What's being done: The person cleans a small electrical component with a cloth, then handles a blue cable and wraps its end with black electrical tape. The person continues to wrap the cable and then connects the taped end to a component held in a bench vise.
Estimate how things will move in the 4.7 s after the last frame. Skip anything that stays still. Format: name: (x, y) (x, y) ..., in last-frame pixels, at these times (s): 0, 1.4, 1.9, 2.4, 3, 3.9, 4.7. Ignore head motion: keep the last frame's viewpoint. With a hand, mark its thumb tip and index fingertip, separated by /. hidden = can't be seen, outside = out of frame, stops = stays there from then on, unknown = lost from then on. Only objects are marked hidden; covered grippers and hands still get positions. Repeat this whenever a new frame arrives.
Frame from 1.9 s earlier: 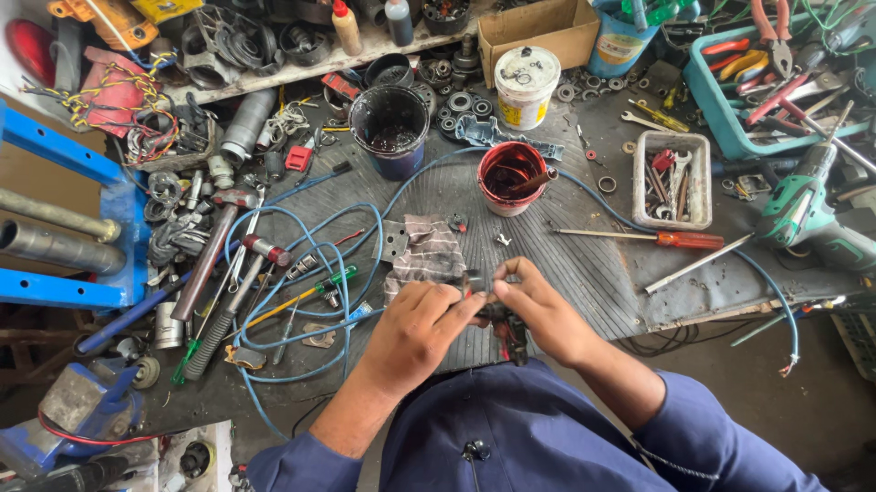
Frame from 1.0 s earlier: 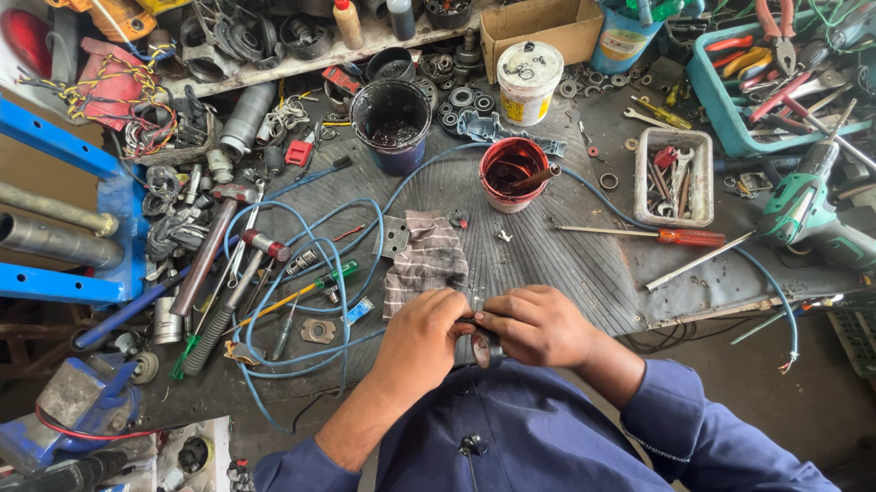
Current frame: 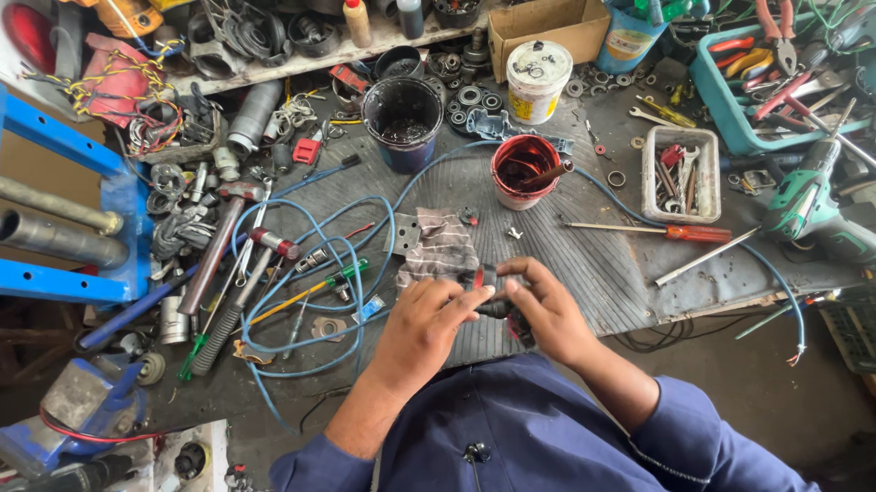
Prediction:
roll of black electrical tape: (486, 280) (491, 342) (499, 294) (497, 292) (490, 303) hidden (483, 331)
left hand: (477, 319)/(486, 288) (463, 334)/(459, 326) (481, 325)/(485, 311) (489, 307)/(490, 297) (497, 296)/(491, 268) (496, 312)/(481, 300) (487, 317)/(480, 307)
right hand: (508, 286)/(499, 272) (501, 337)/(498, 323) (499, 302)/(491, 296) (503, 299)/(493, 278) (509, 314)/(507, 282) (510, 325)/(510, 299) (504, 329)/(500, 300)

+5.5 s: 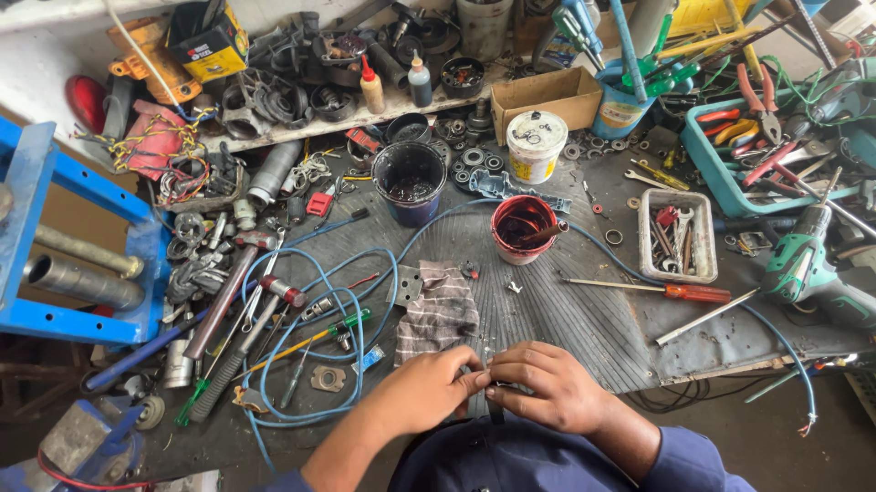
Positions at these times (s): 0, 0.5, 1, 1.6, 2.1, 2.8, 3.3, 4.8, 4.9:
roll of black electrical tape: (494, 407) (494, 398) (495, 361) (484, 385) (488, 358) (488, 369) (464, 321) (485, 380) (476, 375)
black switch assembly with red trigger: hidden hidden (534, 403) (525, 385) (532, 365) hidden hidden hidden hidden
left hand: (484, 377)/(474, 380) (472, 383)/(476, 376) (476, 370)/(480, 359) (471, 371)/(478, 352) (503, 389)/(483, 361) (486, 409)/(490, 378) (490, 335)/(484, 315) (470, 429)/(480, 397) (469, 422)/(475, 381)
right hand: (500, 403)/(489, 389) (500, 389)/(501, 372) (504, 375)/(482, 369) (525, 359)/(509, 343) (504, 359)/(504, 342) (506, 374)/(494, 348) (495, 374)/(492, 344) (500, 370)/(488, 345) (491, 384)/(480, 354)

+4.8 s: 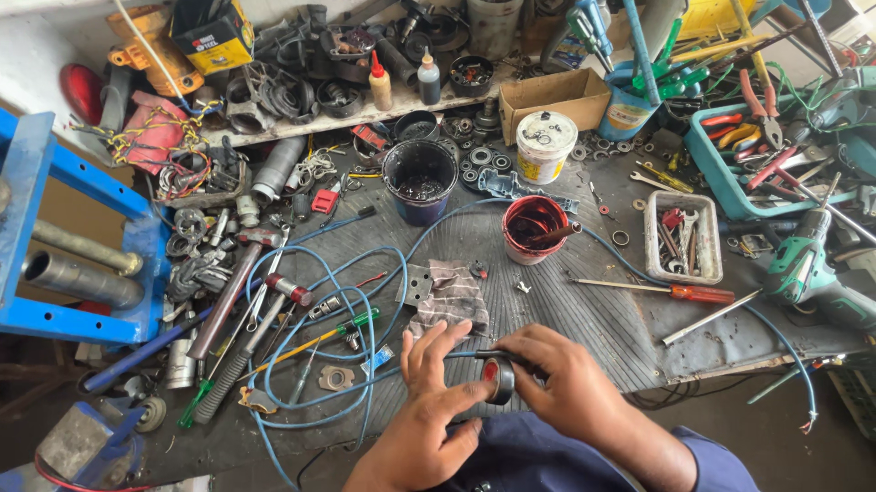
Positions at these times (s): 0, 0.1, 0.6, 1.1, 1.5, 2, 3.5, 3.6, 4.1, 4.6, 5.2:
roll of black electrical tape: (497, 380) (489, 375) (462, 331) (452, 336) (463, 363) (448, 383) (473, 391) (474, 385) (485, 327) (483, 372) (483, 371)
left hand: (482, 428)/(493, 397) (484, 421)/(488, 380) (468, 382)/(463, 340) (450, 381)/(427, 336) (452, 409)/(432, 351) (450, 423)/(448, 394) (459, 382)/(464, 350) (464, 373)/(473, 342) (497, 348)/(479, 309) (484, 327)/(466, 344) (510, 385)/(479, 329)
right hand: (512, 370)/(499, 345) (503, 383)/(492, 354) (494, 366)/(490, 342) (479, 376)/(480, 349) (488, 374)/(493, 353) (471, 372)/(474, 353) (489, 372)/(489, 351) (493, 367)/(493, 347) (499, 367)/(500, 351) (499, 368)/(493, 342) (500, 368)/(490, 354)

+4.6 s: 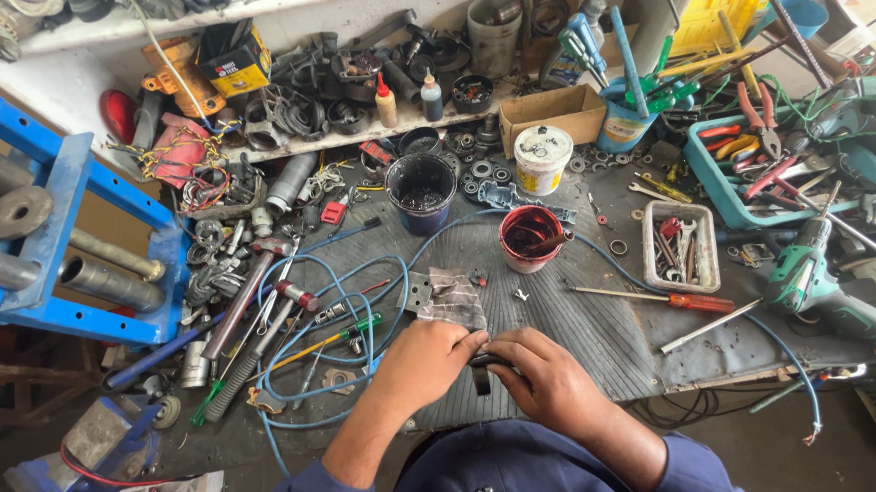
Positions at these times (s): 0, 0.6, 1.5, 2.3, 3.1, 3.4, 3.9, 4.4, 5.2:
roll of black electrical tape: (480, 377) (479, 375) (485, 382) (474, 392) hidden hidden hidden (445, 372) (445, 372)
long blue cable: (331, 336) (334, 337) (334, 337) (330, 340) (335, 330) (332, 322) (340, 301) (330, 304) (330, 311)
black switch assembly with red trigger: hidden hidden hidden (499, 402) (499, 349) (499, 330) (505, 327) (517, 359) (520, 365)
left hand: (481, 333)/(464, 349) (505, 389)/(475, 334) (480, 382)/(480, 379) (498, 388)/(490, 385) (482, 380)/(463, 396) (510, 396)/(486, 387) (471, 377)/(463, 357) (458, 322)/(475, 302) (467, 339)/(464, 320)
right hand: (494, 372)/(488, 346) (499, 375)/(490, 361) (492, 384)/(477, 370) (497, 387)/(501, 383) (477, 378)/(476, 380) (503, 277)/(491, 293) (513, 292)/(513, 270) (505, 336)/(497, 313) (504, 331)/(483, 327)

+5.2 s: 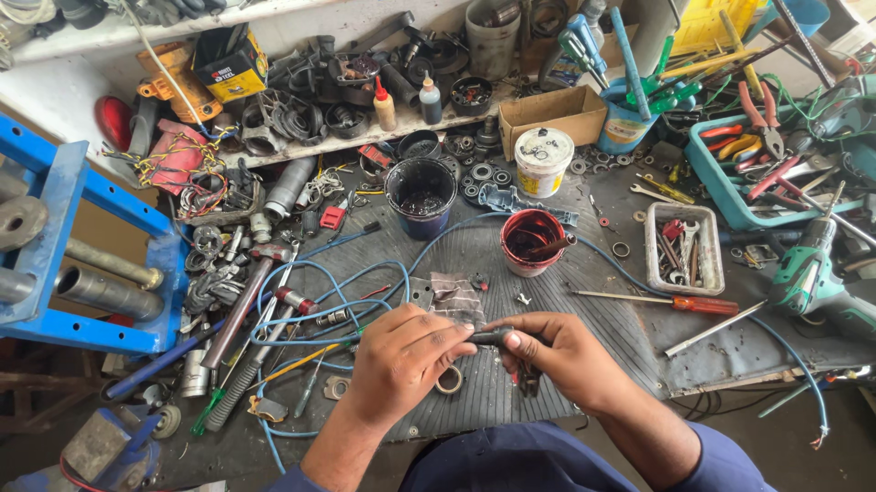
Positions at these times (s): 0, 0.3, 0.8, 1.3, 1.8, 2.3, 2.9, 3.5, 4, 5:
long blue cable: (331, 320) (331, 336) (334, 340) (336, 341) (338, 340) (332, 341) (327, 355) (242, 428) (213, 449) (306, 361)
black switch assembly with red trigger: (523, 372) (532, 370) (539, 360) (541, 370) (533, 367) (491, 392) (405, 447) outside outside outside
left hand: (470, 347)/(467, 328) (464, 333)/(459, 332) (489, 369)/(472, 354) (483, 386)/(474, 374) (466, 378)/(459, 361) (467, 432)/(453, 382) (399, 487)/(375, 467) outside outside outside
right hand: (507, 337)/(486, 333) (486, 376)/(478, 337) (507, 381)/(513, 355) (519, 387)/(520, 358) (521, 399)/(516, 332) (492, 417)/(476, 362) (425, 452)/(417, 390) outside outside outside

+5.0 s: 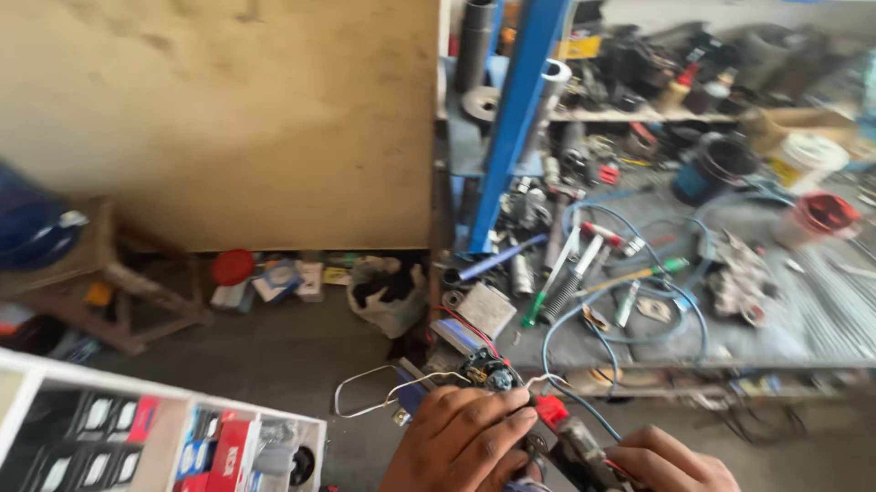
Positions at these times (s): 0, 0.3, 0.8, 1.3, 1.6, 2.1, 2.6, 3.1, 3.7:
long blue cable: (630, 280) (640, 282) (650, 286) (658, 287) (660, 284) (657, 284) (673, 288) (662, 286) (651, 282)
black switch assembly with red trigger: (572, 440) (588, 465) (565, 456) (596, 490) (583, 485) (588, 488) (592, 489) (585, 484) outside
left hand: (521, 452)/(522, 414) (532, 444)/(567, 421) (514, 428)/(537, 411) outside/(593, 456) (564, 487)/(573, 456) (567, 480)/(576, 455) outside/(592, 464) outside/(588, 473) (548, 490)/(572, 458)
right hand: (630, 479)/(619, 456) outside/(610, 430) outside/(657, 491) outside/(621, 488) outside outside/(618, 484) outside/(611, 490) outside outside

